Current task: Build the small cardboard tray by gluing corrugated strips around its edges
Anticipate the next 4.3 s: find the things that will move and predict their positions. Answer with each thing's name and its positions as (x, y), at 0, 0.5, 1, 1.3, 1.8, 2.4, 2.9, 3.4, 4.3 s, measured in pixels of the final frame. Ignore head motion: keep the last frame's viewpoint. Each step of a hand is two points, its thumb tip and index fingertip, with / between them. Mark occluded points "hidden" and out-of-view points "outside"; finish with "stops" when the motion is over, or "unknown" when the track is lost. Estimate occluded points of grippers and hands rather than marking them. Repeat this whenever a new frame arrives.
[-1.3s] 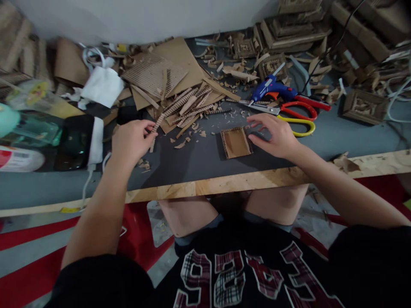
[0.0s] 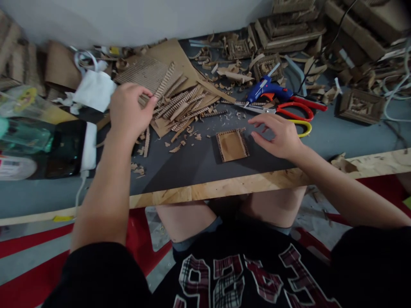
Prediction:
corrugated cardboard strip: (164, 83) (222, 133) (220, 135) (222, 134) (224, 133) (225, 132) (227, 130) (228, 128) (221, 109)
scissors with red and yellow handles: (278, 112) (278, 112) (278, 112) (278, 112) (278, 112) (278, 112) (278, 112) (277, 114) (283, 144)
left hand: (161, 99)/(158, 100) (210, 134)/(211, 134) (210, 138)/(209, 135) (213, 138)/(212, 136) (213, 137)/(213, 135) (216, 134)/(216, 132) (215, 133)/(216, 134) (214, 133)/(215, 134) (212, 117)/(212, 124)
right hand: (254, 134)/(247, 125) (237, 130)/(233, 125) (235, 129)/(230, 123) (236, 128)/(231, 123) (238, 127)/(231, 120) (238, 126)/(232, 118) (246, 121)/(242, 110) (292, 129)/(291, 113) (303, 152)/(281, 162)

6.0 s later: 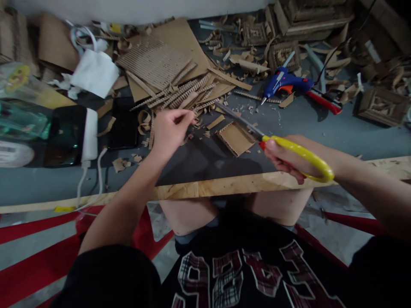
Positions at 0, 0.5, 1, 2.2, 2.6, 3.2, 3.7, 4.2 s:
corrugated cardboard strip: hidden (252, 128) (252, 128) (261, 118) (265, 102) (245, 132) (241, 122) (239, 125)
scissors with red and yellow handles: (265, 139) (303, 133) (320, 113) (283, 98) (284, 85) (290, 115) (271, 151) (269, 152)
left hand: (197, 112)/(197, 118) (217, 122)/(213, 121) (223, 104)/(219, 105) (220, 103)/(216, 101) (236, 96)/(230, 109) (256, 121)/(245, 127) (238, 110)/(232, 122) (237, 112)/(233, 124)
right hand: (258, 146)/(282, 165) (293, 144)/(321, 141) (336, 117)/(301, 137) (268, 115)/(282, 112) (278, 103)/(296, 98) (281, 133)/(279, 134) (269, 167)/(271, 170) (262, 160)/(278, 173)

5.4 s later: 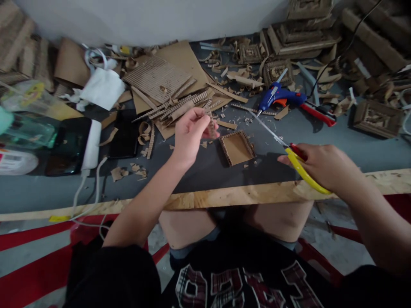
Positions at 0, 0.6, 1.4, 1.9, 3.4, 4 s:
corrugated cardboard strip: (212, 127) (231, 132) (229, 135) (228, 132) (231, 136) (225, 138)
scissors with red and yellow handles: (288, 149) (298, 139) stops
left hand: (215, 110)/(212, 119) (235, 132)/(233, 131) (232, 149)/(231, 133) (230, 150)/(230, 130) (227, 137)/(228, 135) (229, 130)/(232, 131)
right hand: (274, 156)/(297, 163) (277, 140)/(282, 133) (241, 131)/(238, 134) (240, 131)/(236, 133) (240, 138)/(238, 139) (251, 142)/(250, 141)

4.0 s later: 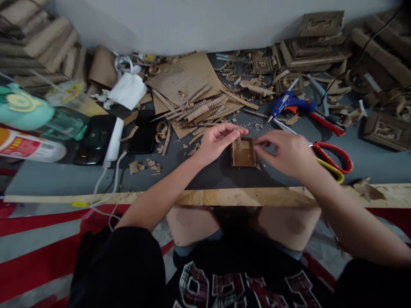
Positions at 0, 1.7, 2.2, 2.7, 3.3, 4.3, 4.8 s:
scissors with red and yellow handles: (317, 153) (281, 158) (281, 160) (282, 160) (281, 161) (312, 142) (313, 142)
left hand: (243, 133)/(244, 134) (248, 135)/(244, 139) (247, 139)/(244, 141) (248, 139)/(246, 141) (250, 139)/(245, 141) (249, 141)/(244, 132) (248, 145)/(244, 130)
right hand: (261, 145)/(260, 145) (277, 170)/(280, 169) (287, 180)/(281, 178) (281, 173)/(289, 179) (275, 170)/(291, 180) (317, 150)/(328, 137) (246, 134)/(240, 133)

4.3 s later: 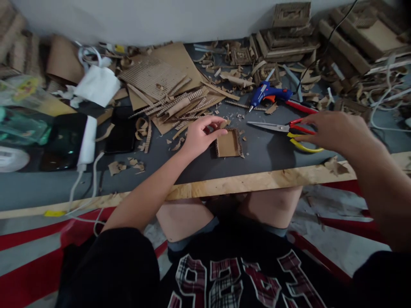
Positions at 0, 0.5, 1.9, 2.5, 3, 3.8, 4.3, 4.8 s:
left hand: (231, 131)/(226, 123) (230, 134)/(226, 121) (226, 129)/(225, 115) (225, 127)/(218, 125) (222, 125)/(220, 129) (222, 127)/(228, 121) (223, 127)/(231, 121) (224, 128)/(225, 127)
right hand: (295, 136)/(303, 124) (228, 124)/(224, 125) (231, 126)/(223, 127) (229, 132)/(223, 127) (229, 130)/(226, 131) (229, 128)/(227, 130) (232, 130)/(229, 132) (233, 131)/(229, 133)

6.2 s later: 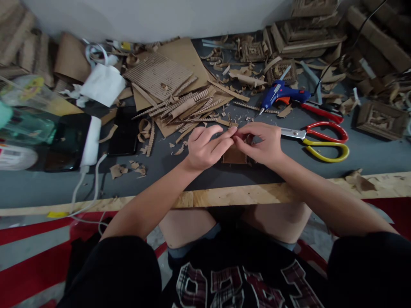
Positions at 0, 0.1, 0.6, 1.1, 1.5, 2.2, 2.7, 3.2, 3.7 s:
right hand: (234, 139)/(234, 140) (236, 137)/(235, 140) (237, 135)/(235, 139) (243, 133)/(242, 137) (239, 134)/(238, 140) (239, 139)/(235, 143) (238, 136)/(237, 140) (238, 141)/(237, 144) (237, 144)/(239, 145)

